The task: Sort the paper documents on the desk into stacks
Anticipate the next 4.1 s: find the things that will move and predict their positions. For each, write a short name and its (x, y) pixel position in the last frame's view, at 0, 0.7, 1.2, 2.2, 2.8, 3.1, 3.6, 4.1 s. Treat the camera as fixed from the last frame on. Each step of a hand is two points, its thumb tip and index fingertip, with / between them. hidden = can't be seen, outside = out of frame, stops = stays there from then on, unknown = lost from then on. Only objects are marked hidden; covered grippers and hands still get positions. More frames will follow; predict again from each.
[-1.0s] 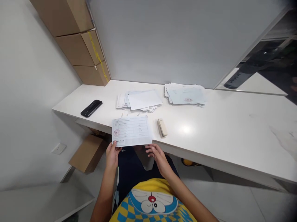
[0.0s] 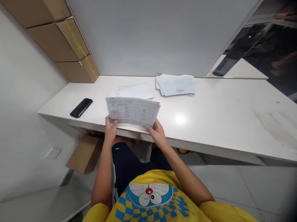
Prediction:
printed form with red stamp: (133, 112) (134, 124) (164, 152) (179, 129) (185, 131) (179, 113) (172, 87) (176, 83)
blank white sheet: (136, 92) (136, 92) (136, 92) (136, 92) (136, 92) (136, 92) (136, 92) (139, 102)
left hand: (118, 121)/(113, 116) (119, 127)/(117, 124) (126, 149)/(122, 144) (123, 144)/(118, 139) (123, 142)/(121, 138) (119, 141)/(118, 139) (118, 127)/(116, 123) (128, 110)/(132, 104)
right hand: (147, 125)/(146, 117) (152, 133)/(148, 127) (182, 148)/(176, 140) (162, 131)/(156, 130) (192, 149)/(183, 138) unknown

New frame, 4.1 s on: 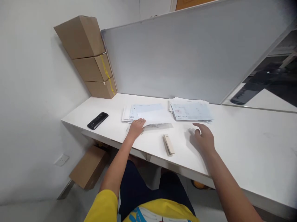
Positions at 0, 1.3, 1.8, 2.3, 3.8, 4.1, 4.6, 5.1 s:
blank white sheet: (154, 121) (162, 124) (177, 114) hidden hidden (183, 120) (179, 131) (184, 119)
pale blue sheet with small logo: (149, 110) (149, 110) (149, 110) (146, 113) (158, 116) (160, 113) (165, 121) (168, 121)
left hand: (141, 127)/(146, 122) (140, 123)/(143, 122) (138, 121)/(139, 117) (143, 121)/(141, 120) (144, 123)/(144, 119) (143, 124)/(146, 120) (148, 127)/(154, 124) (152, 128)/(158, 126)
right hand: (196, 131)/(190, 125) (173, 136)/(174, 129) (186, 129)/(184, 130) unknown

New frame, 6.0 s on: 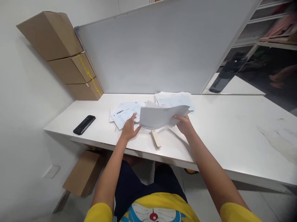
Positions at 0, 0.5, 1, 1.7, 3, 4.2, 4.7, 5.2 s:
pale blue sheet with small logo: (162, 117) (157, 116) (157, 116) (174, 170) (180, 157) (181, 157) (177, 127) (174, 104)
left hand: (141, 126)/(136, 114) (140, 126)/(138, 128) (140, 124)/(136, 129) (140, 125)/(140, 129) (163, 149)/(165, 136) (164, 150)/(164, 138) (127, 128)/(124, 119) (125, 127)/(127, 125)
right hand: (172, 116)/(173, 110) (170, 115)/(169, 111) (168, 118)/(168, 116) (193, 163)/(188, 151) (195, 156)/(195, 140) (204, 155)/(202, 139) unknown

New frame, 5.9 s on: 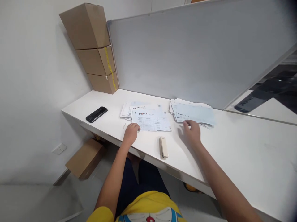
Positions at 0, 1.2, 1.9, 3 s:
left hand: (135, 131)/(141, 131) (134, 126)/(133, 123) (132, 126)/(132, 120) (137, 128)/(136, 122)
right hand: (178, 124)/(178, 122) (168, 128)/(167, 126) (168, 130)/(168, 121) (167, 128)/(165, 125)

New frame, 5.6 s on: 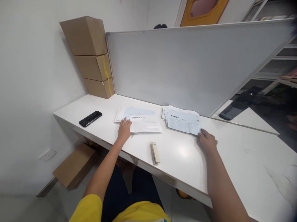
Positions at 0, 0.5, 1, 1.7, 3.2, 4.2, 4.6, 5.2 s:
PONY sheet with barcode: (145, 124) (146, 125) (135, 120) (160, 126) (150, 129) stops
PONY testing report cover: hidden hidden (123, 109) (135, 118) (141, 114) stops
left hand: (131, 130)/(133, 122) (128, 128)/(133, 123) (128, 122)/(128, 128) (129, 123)/(130, 127) (134, 130)/(139, 124) (134, 131)/(139, 123) (133, 130)/(140, 122) (135, 128)/(134, 123)
right hand: (201, 134)/(202, 131) (195, 135)/(193, 134) unknown

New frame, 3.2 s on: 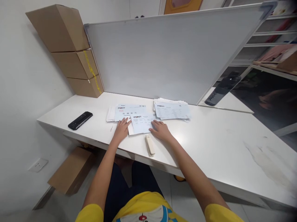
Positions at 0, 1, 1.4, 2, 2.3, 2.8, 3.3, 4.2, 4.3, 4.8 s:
PONY sheet with barcode: (142, 124) (141, 124) (143, 124) (141, 123) (141, 123) (141, 123) (167, 113) (172, 110) stops
PONY testing report cover: (130, 112) (130, 112) (130, 112) (130, 112) (130, 112) (130, 112) (130, 112) (132, 112) (135, 113) (152, 120)
left hand: (126, 127)/(131, 120) (126, 128)/(131, 119) (125, 128)/(131, 118) (127, 125)/(126, 120) (127, 125)/(126, 120) (126, 125)/(126, 120) (128, 121)/(128, 115) (125, 119)/(128, 116) (126, 121)/(130, 117) (129, 123)/(129, 116)
right hand: (150, 129)/(150, 123) (156, 123)/(156, 119) (156, 124)/(156, 119) (154, 124)/(155, 120) (154, 124)/(154, 120) (153, 125)/(153, 121) (179, 116)/(180, 109) (169, 119)/(168, 117) (163, 119)/(162, 119) (162, 121)/(161, 117)

